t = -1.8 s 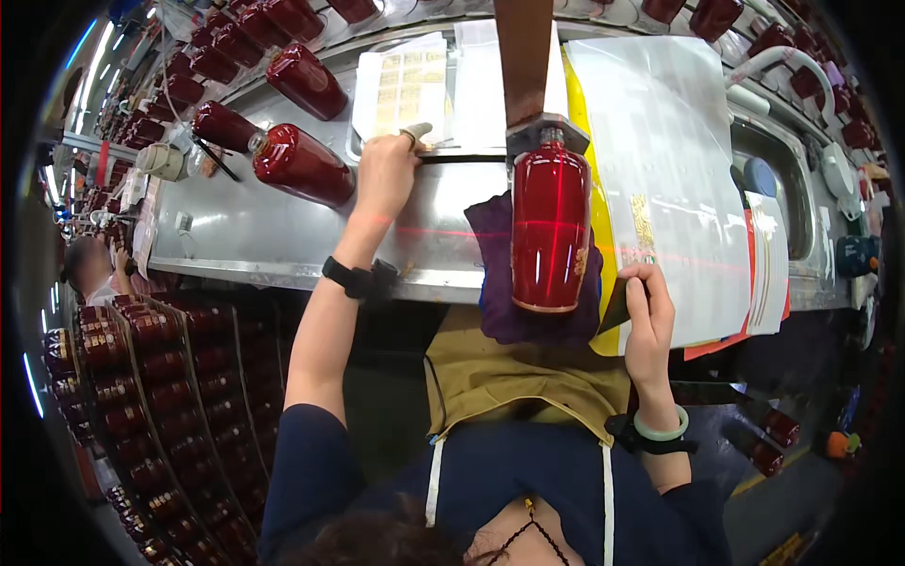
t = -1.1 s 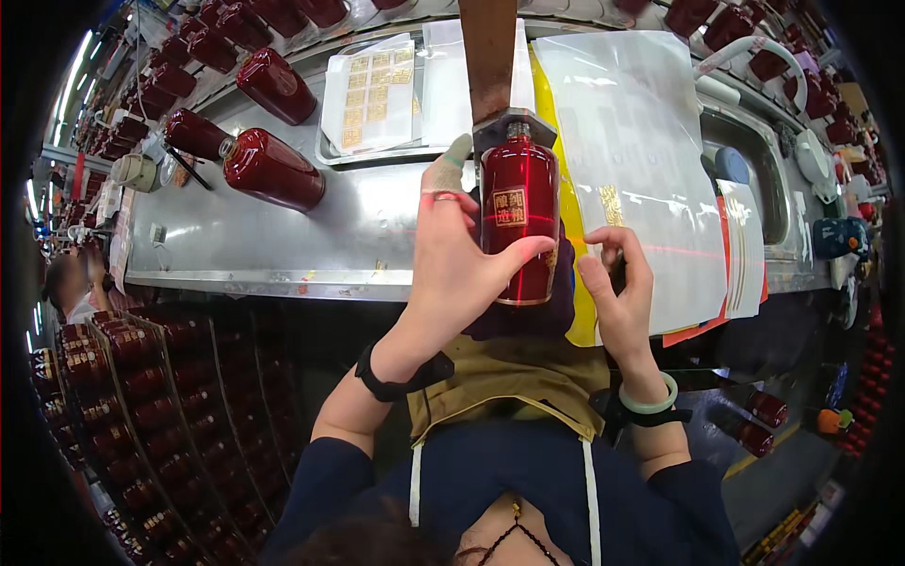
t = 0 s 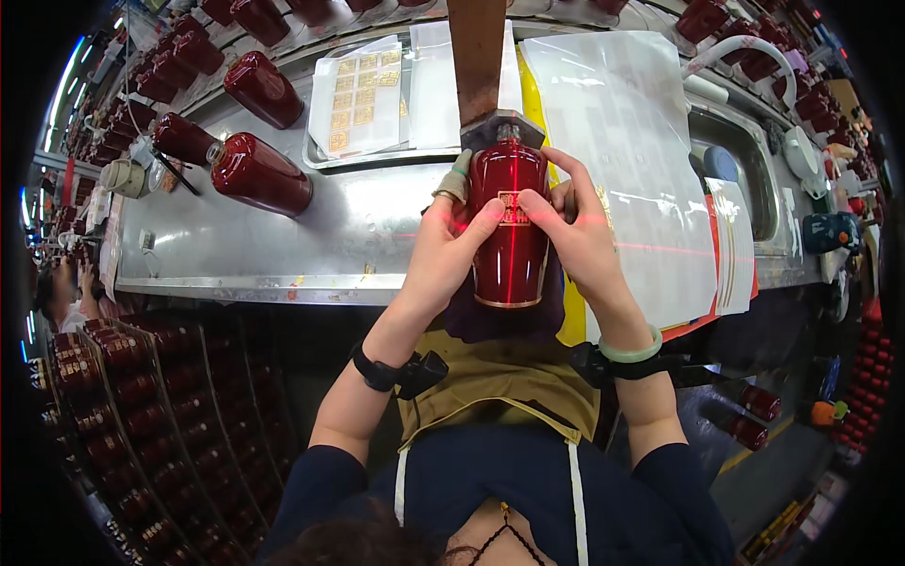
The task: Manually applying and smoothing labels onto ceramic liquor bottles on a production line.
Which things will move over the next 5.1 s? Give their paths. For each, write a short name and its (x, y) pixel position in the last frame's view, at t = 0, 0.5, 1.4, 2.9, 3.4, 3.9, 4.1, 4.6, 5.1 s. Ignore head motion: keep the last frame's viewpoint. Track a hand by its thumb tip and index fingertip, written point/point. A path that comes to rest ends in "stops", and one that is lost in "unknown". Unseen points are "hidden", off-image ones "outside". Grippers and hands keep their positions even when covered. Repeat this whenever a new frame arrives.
left hand: (499, 201)/(475, 157) (498, 198)/(477, 159) (473, 182)/(482, 162) (495, 189)/(474, 156) (496, 190)/(474, 155) (501, 191)/(476, 156) (494, 184)/(471, 150) (477, 194)/(479, 174) (472, 187)/(479, 173)
right hand: (519, 201)/(539, 156) (521, 198)/(542, 158) (530, 191)/(543, 158) (521, 200)/(540, 157) (521, 208)/(541, 163) (525, 204)/(544, 159) (521, 191)/(540, 148) (542, 199)/(545, 165) (541, 188)/(543, 162)

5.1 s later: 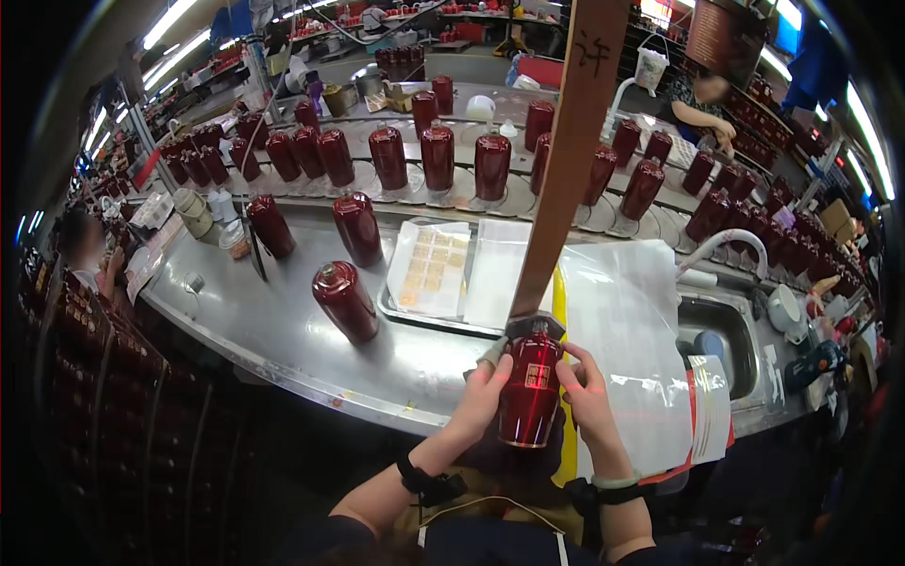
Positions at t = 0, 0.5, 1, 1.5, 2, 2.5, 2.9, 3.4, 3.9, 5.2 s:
dark green scraper card: (577, 376) (574, 384) (572, 392) (546, 422) (549, 419) (551, 419) (571, 405) (577, 377) (577, 375) (554, 368)
left hand: (507, 358)/(511, 349) (507, 360)/(513, 342) (497, 363)/(505, 350) (505, 368)/(506, 347) (520, 381)/(509, 345) (520, 379)/(512, 348) (508, 367)/(507, 341) (531, 358)/(516, 335) (528, 358)/(515, 336) (542, 380)/(518, 342)
right hand: (557, 365)/(561, 346) (540, 367)/(558, 345) (582, 383)/(580, 370) (553, 411)/(551, 394) (554, 405)/(555, 389) (554, 406)/(555, 390) (579, 390)/(575, 375) (544, 373)/(554, 370) (543, 374)/(554, 371) (565, 365)/(546, 345)

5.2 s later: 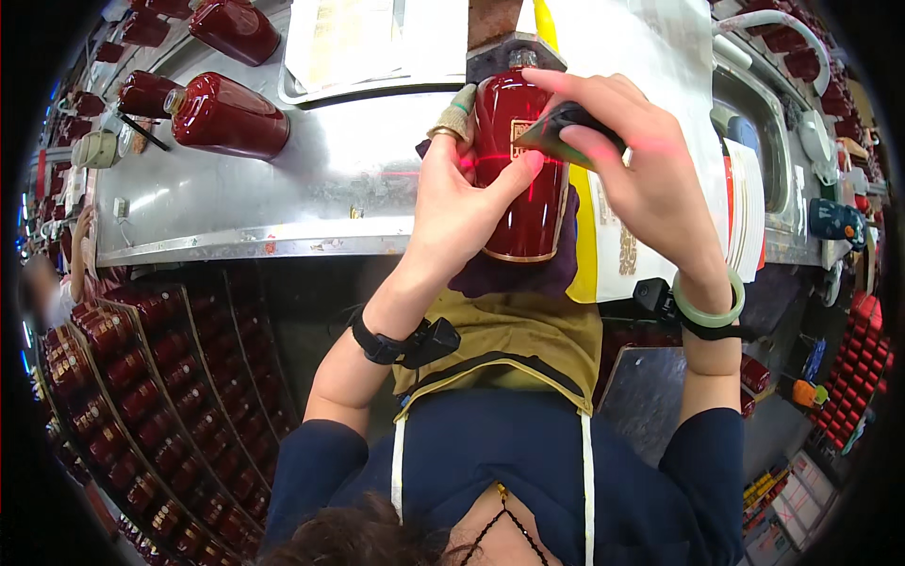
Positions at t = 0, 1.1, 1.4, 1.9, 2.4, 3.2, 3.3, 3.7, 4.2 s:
red ceramic liquor bottle: (522, 164) (524, 164) (523, 161) (521, 161) (523, 160) (473, 155) (473, 146) (454, 120) (449, 119)
dark green scraper card: (560, 134) (522, 72) (555, 63) (507, 33) (535, 159) hidden hidden hidden hidden
square gold character label: (523, 139) (533, 144) (534, 141) (532, 140) (528, 140) (458, 129) (464, 120) (448, 105) hidden
left hand: (542, 154)/(492, 93) (482, 93)/(492, 75) (439, 82)/(466, 75) (417, 93)/(455, 82) (415, 102)/(455, 92) (400, 101)/(433, 87) (420, 78)/(447, 74) (411, 70)/(459, 76) (380, 86)/(437, 89)
right hand: (580, 128)/(542, 93) (533, 67)/(523, 43) (575, 75)/(559, 60) (517, 55)/(512, 34) (549, 162)/(548, 145) (537, 100)/(548, 78) (547, 87)/(562, 70) (487, 206)/(488, 206) (451, 210)/(463, 204)

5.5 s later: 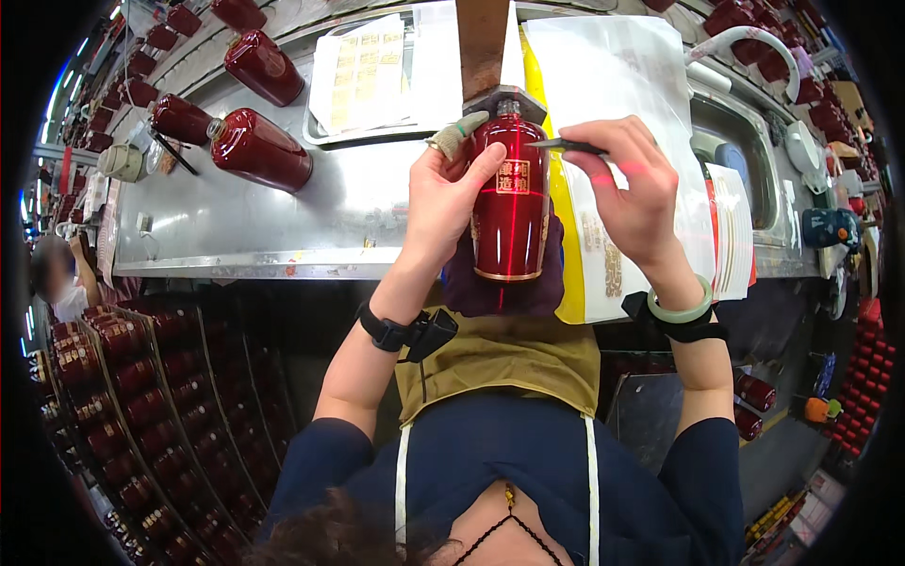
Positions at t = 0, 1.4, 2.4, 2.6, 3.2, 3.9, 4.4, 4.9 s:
red ceramic liquor bottle: (509, 195) (513, 193) (529, 203) (517, 202) (518, 196) (509, 184) (522, 196) (511, 189)
dark green scraper card: (566, 146) (623, 131) (671, 149) (657, 175) (505, 250) (623, 159) (632, 189) (569, 160)
square gold character label: (513, 177) (516, 178) (509, 174) (480, 173) (485, 172) hidden hidden hidden
left hand: (500, 148)/(485, 118) (507, 155)/(482, 125) (482, 142)/(504, 156) (542, 181)/(497, 167) (394, 189)/(427, 145) (504, 261)/(483, 203) (536, 257)/(521, 216) (512, 264)/(479, 203)
right hand: (573, 155)/(570, 136) (631, 122)/(635, 102) (686, 147)/(677, 116) (658, 162)/(649, 138) (537, 271)/(523, 261) (626, 168)/(633, 149) (637, 191)/(641, 175) (587, 169)/(579, 155)

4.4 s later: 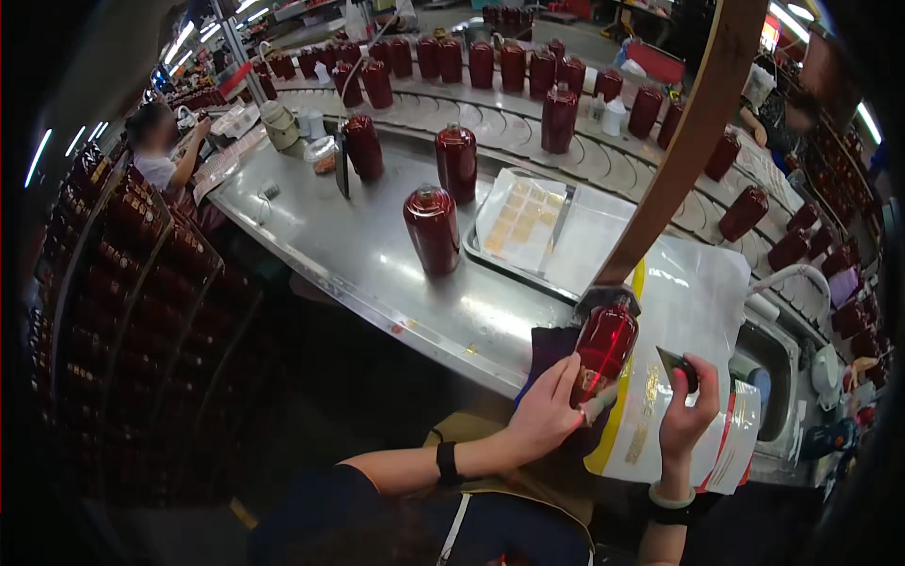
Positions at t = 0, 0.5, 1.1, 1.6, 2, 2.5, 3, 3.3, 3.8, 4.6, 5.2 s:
red ceramic liquor bottle: (601, 354) (597, 346) (597, 348) (595, 349) (595, 349) (594, 349) (593, 350) (591, 347) (591, 347) (587, 345) (582, 348)
dark green scraper card: (677, 369) (646, 336) (579, 392) (656, 383) (636, 379) (644, 390) (635, 394) (629, 392) (563, 407) (574, 411) (666, 389)
left hand: (591, 402)/(596, 366) (570, 401)/(574, 346) (562, 401)/(569, 349) (573, 413)/(596, 362) (559, 404)/(573, 377) (554, 405)/(580, 395) (558, 413)/(573, 376) (559, 399)/(571, 339) (567, 403)/(577, 338) (562, 404)/(566, 327) (602, 325)/(592, 324)
right hand: (679, 372)/(687, 360) (654, 346)/(654, 334) (592, 415)/(584, 406) (662, 379)/(682, 363) (638, 372)/(648, 363) (652, 383)/(663, 374) (643, 388)/(655, 379) (636, 384)/(641, 379) (586, 424)/(583, 410) (596, 422)/(594, 411) (671, 391)/(675, 375)

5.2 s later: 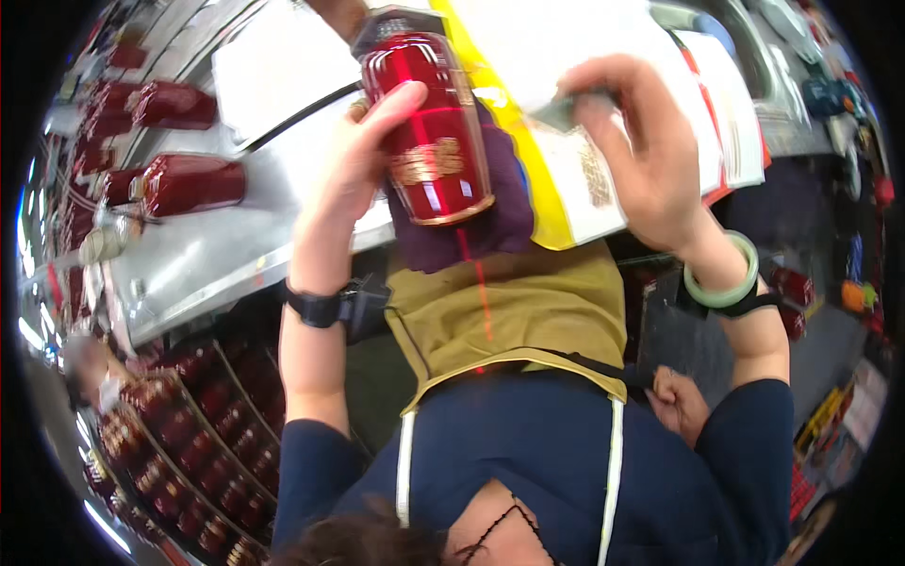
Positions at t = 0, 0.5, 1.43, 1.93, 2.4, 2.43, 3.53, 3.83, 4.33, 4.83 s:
red ceramic liquor bottle: (426, 127) (346, 167) (745, 243) (769, 356) (758, 362) (758, 368) (777, 347) (779, 364) (779, 364) hidden
dark green scraper card: (568, 109) hidden hidden hidden hidden hidden hidden (784, 362) (775, 282) (725, 156)
left hand: (408, 87)/(418, 90) (355, 193)/(379, 162) (485, 117)/(464, 37) (353, 115)/(354, 54) (375, 108)/(367, 59) (382, 112)/(378, 65) (230, 260)/(222, 226) (224, 247)/(220, 217) (329, 337)/(318, 325) (456, 370)/(462, 372)
right hand: (581, 108)/(565, 78) (622, 12)/(581, 7) (607, 405)/(615, 396) (756, 352)/(757, 346) (762, 358)/(761, 357) (763, 359)/(761, 358) (796, 348)/(802, 354) (787, 339)/(795, 332) (764, 251)/(764, 241) (692, 126)/(690, 123)

